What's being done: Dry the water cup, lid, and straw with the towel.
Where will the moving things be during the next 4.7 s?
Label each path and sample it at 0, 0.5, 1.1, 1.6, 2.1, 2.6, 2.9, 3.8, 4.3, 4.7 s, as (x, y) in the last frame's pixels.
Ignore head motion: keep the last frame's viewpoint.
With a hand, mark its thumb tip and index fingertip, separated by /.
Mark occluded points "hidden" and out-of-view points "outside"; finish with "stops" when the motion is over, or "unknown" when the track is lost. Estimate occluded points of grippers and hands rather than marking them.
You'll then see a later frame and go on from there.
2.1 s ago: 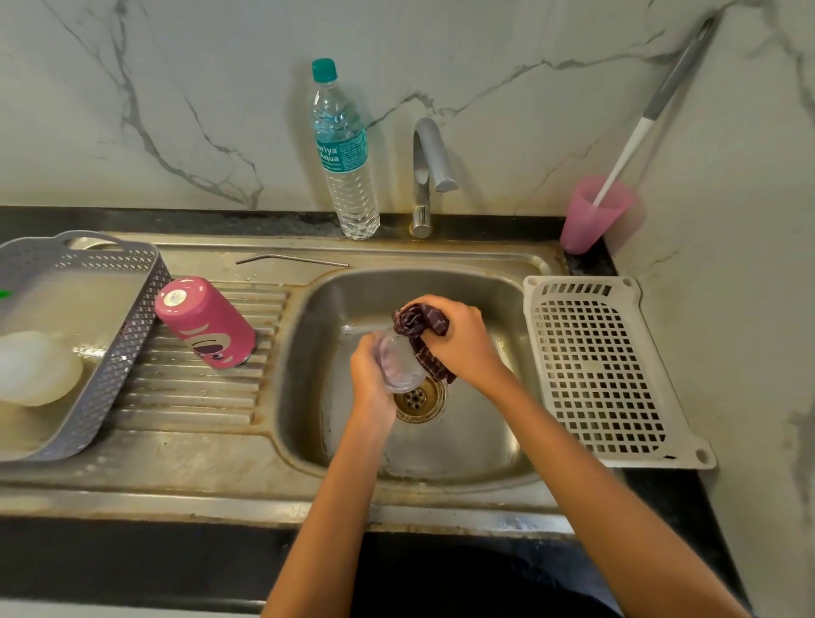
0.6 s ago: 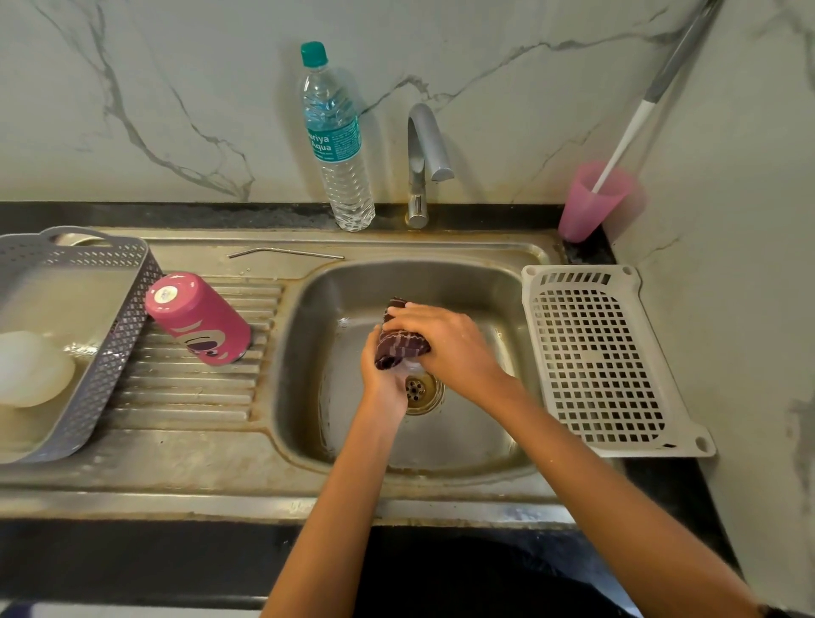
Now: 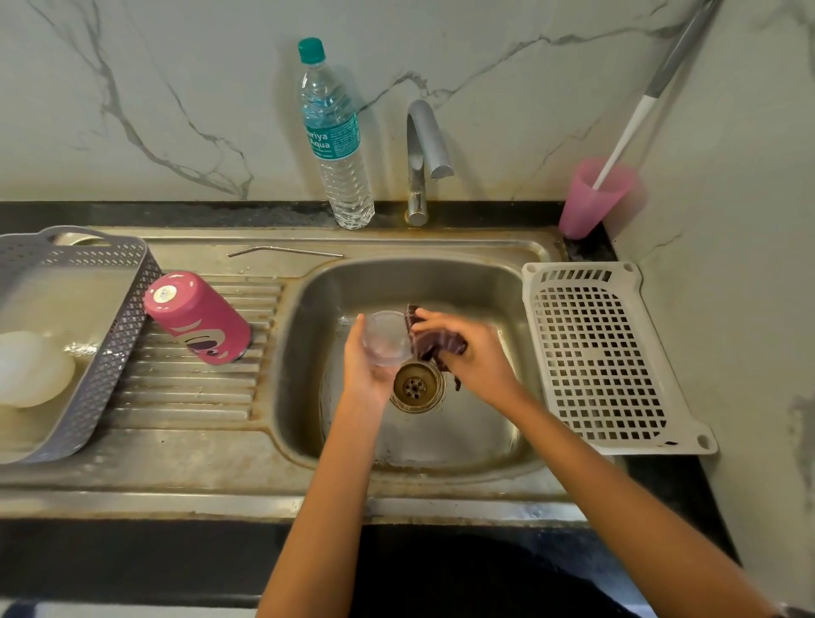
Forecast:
dark maroon plaid towel: (437, 343) (441, 330) (425, 332) (410, 346) (412, 339) (400, 350) (428, 310) (415, 307) (416, 335) (409, 336)
clear round plastic lid: (386, 338) (390, 352) (378, 344) (384, 342) (383, 349) (379, 342) (390, 340) (393, 342) (366, 322) (374, 319)
left hand: (371, 312)/(395, 321) (358, 323)/(376, 331) (365, 318)/(399, 322) (384, 308)/(404, 310) (381, 312)/(419, 323) (374, 310)/(399, 313) (371, 294)/(400, 315) (389, 304)/(396, 309) (344, 299)/(368, 295) (367, 294)/(372, 284)
right hand: (442, 354)/(417, 325) (410, 337)/(428, 314) (420, 323)/(435, 290) (404, 381)/(398, 323) (401, 349)/(397, 342) (410, 363)/(396, 345) (420, 331)/(416, 295) (406, 320)/(399, 296) (402, 343)/(400, 318) (397, 346)/(396, 340)

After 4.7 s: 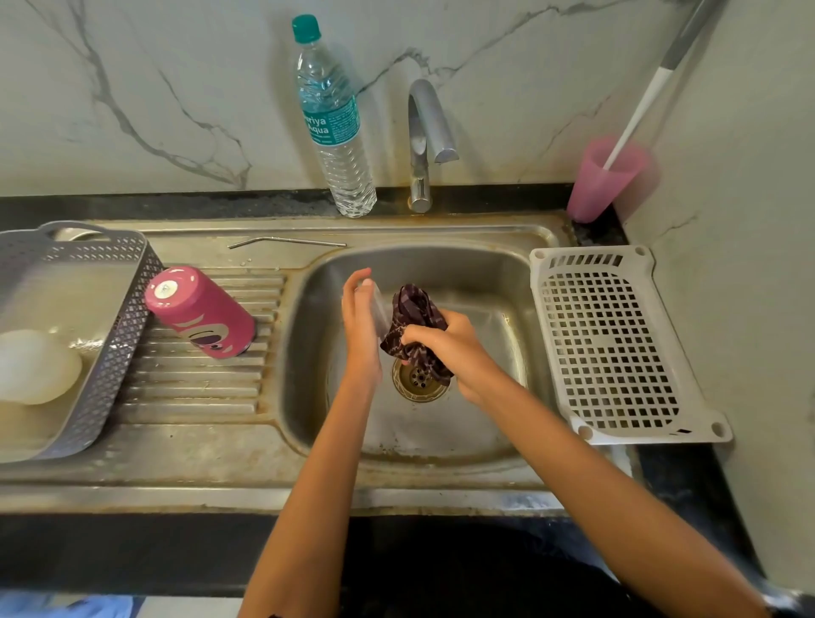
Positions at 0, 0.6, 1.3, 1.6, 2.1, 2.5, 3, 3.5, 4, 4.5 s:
dark maroon plaid towel: (415, 327) (414, 302) (404, 333) (391, 340) (414, 353) (423, 349) (449, 310) (432, 295) (442, 299) (436, 306)
clear round plastic lid: (378, 310) (378, 324) (360, 304) (364, 305) (376, 320) (379, 321) (383, 318) (403, 340) (405, 344) (393, 337)
left hand: (371, 284)/(376, 274) (374, 283)/(382, 276) (354, 279)/(370, 286) (358, 288)/(377, 302) (358, 298)/(389, 303) (362, 298)/(396, 300) (370, 294)/(397, 285) (392, 310)/(428, 321) (405, 312)/(413, 314) (416, 325)/(372, 287)
right hand: (402, 338)/(402, 331) (400, 308)/(401, 295) (400, 350)/(389, 317) (395, 355)/(380, 323) (423, 360)/(400, 340) (432, 358)/(415, 339) (436, 317)/(435, 305) (423, 303)/(421, 279) (432, 310)/(427, 286) (427, 317)/(422, 300)

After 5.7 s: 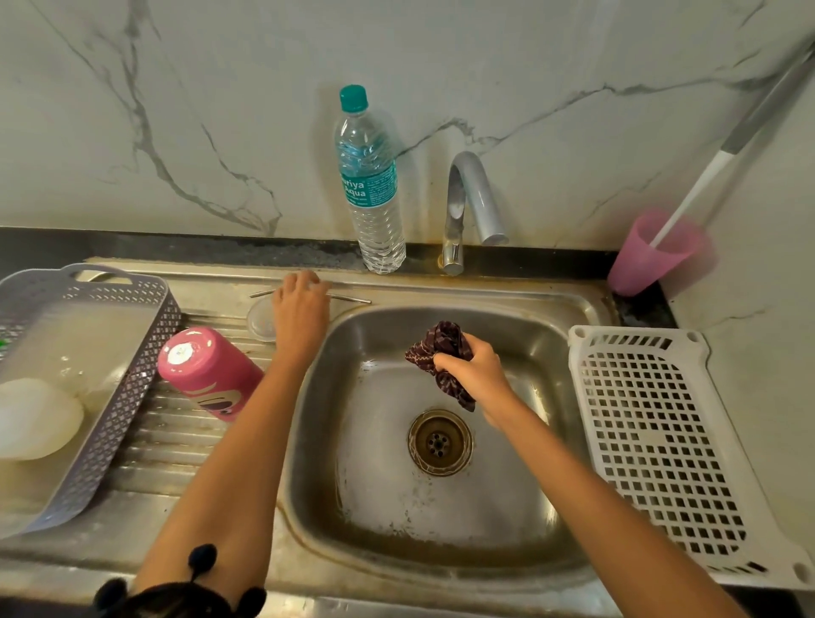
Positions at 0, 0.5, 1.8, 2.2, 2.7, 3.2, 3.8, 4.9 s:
dark maroon plaid towel: (441, 354) (454, 350) (470, 354) (440, 377) (431, 392) (438, 434) (445, 385) (458, 416)
bent metal straw: (331, 297) (318, 288) (429, 476) (444, 408) (414, 382) (401, 411) (437, 427) (362, 226)
left hand: (323, 299)/(325, 283) (326, 301)/(336, 292) (437, 371)/(452, 362) (413, 375)/(410, 364) (406, 357)/(396, 357) (367, 350)/(364, 351) (403, 362)/(406, 354) (345, 236)/(354, 232)
right hand: (432, 357)/(433, 340) (445, 353)/(448, 337) (457, 324)/(482, 308) (414, 377)/(424, 347) (415, 409)/(425, 371) (429, 451)/(423, 417) (418, 379)/(431, 348) (442, 418)/(449, 389)

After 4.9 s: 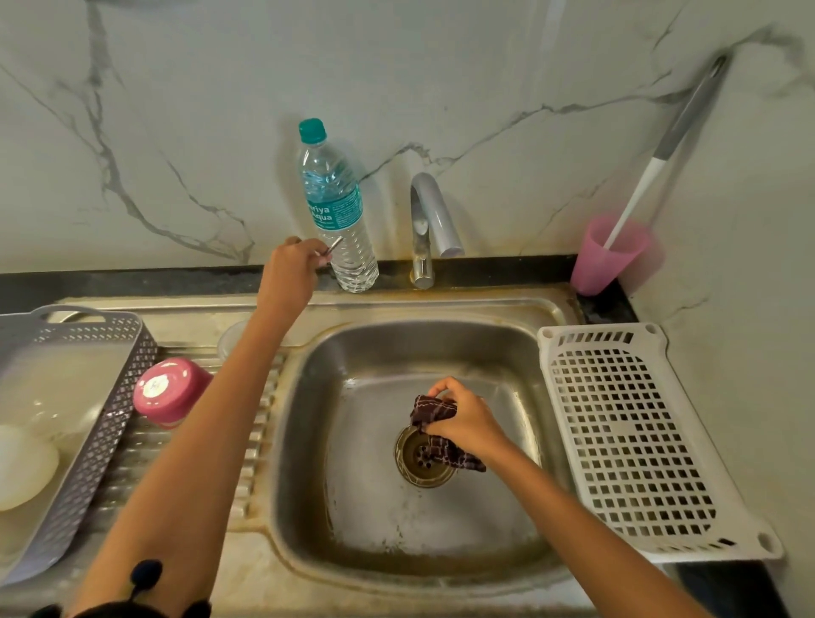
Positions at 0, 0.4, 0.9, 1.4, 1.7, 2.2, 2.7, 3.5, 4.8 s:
dark maroon plaid towel: (438, 424) (430, 418) (435, 396) (442, 389) (434, 392) (426, 406) (432, 425) (427, 403) (490, 382)
bent metal straw: (329, 248) (270, 282) (273, 316) stops
left hand: (316, 259)/(324, 254) (312, 283)/(331, 279) (307, 308)/(308, 301) (425, 382)/(420, 384) (401, 369)/(410, 378) (390, 379)/(422, 381) (417, 383)/(437, 387) (399, 389)/(411, 400) (467, 365)/(458, 358)
right hand: (422, 428)/(428, 399) (411, 420)/(418, 391) (428, 366)/(430, 362) (460, 355)/(439, 358) (464, 361)/(445, 358) (432, 467)/(415, 377) (426, 384)/(425, 400) (457, 339)/(451, 338) (498, 364)/(506, 344)

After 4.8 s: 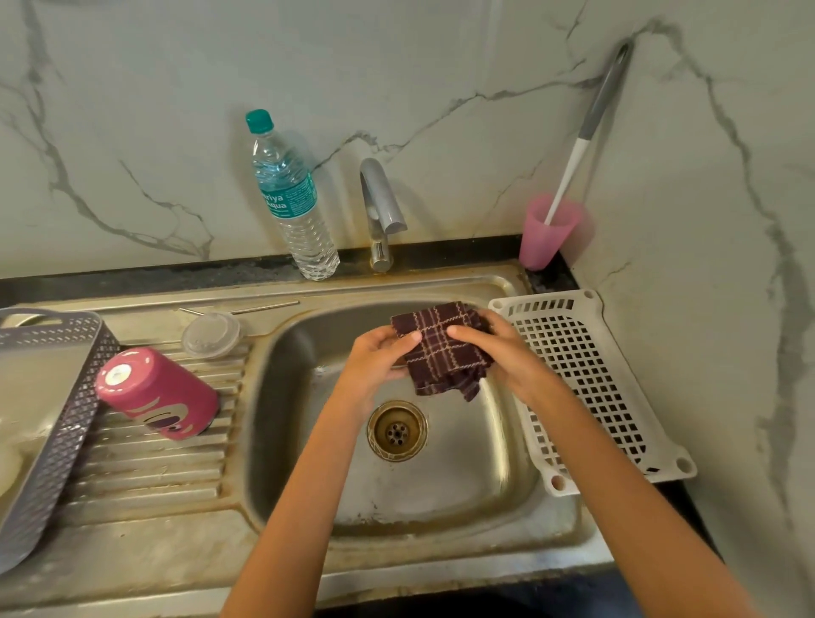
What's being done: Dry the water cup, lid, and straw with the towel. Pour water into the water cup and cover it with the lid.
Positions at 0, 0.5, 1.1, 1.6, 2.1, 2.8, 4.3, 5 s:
dark maroon plaid towel: (442, 348) (554, 346) (567, 349) stops
clear water bottle with teal label: (292, 199) (292, 199) (292, 199) (292, 200) (303, 267) (343, 379) (302, 351) (330, 344)
teal bottle cap: (259, 121) (259, 121) (259, 121) (260, 122) (277, 191) (329, 311) (318, 264) (317, 266)
left hand: (421, 335)/(414, 331) (520, 336)/(513, 314) (422, 300)/(417, 307) (332, 216)/(263, 194) (341, 278)/(299, 251) (374, 395)/(339, 357) (332, 367)/(302, 336) (365, 362)/(331, 328)
right hand: (448, 331)/(457, 315) (562, 328)/(587, 310) (490, 314)/(490, 312) (344, 257)/(342, 259) (325, 244)/(331, 234) (331, 324)/(309, 314) (325, 268)/(327, 266) (325, 406)/(343, 328)

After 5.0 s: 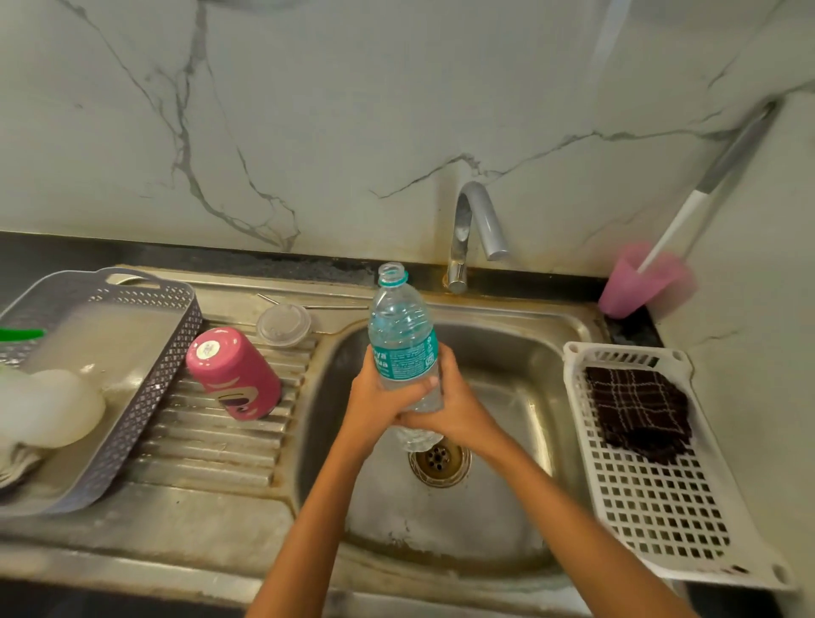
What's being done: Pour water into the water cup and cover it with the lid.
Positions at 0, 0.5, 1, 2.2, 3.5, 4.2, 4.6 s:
pink cartoon tumbler cup: (234, 373) (234, 373) (227, 362) (413, 369) (411, 391) stops
clear water bottle with teal label: (406, 358) (435, 402) (440, 397) (535, 351) (550, 334) (554, 324) (551, 324)
left hand: (436, 383)/(405, 341) (383, 411)/(374, 348) (268, 386)/(276, 354) (434, 402)/(405, 324) (427, 426)/(403, 349) (428, 431)/(403, 353) (424, 435)/(399, 357)
right hand: (390, 419)/(417, 344) (403, 431)/(439, 368) (399, 424)/(439, 371) (498, 389)/(525, 309) (536, 360)/(540, 291) (540, 345)/(540, 282) (539, 344)/(536, 283)

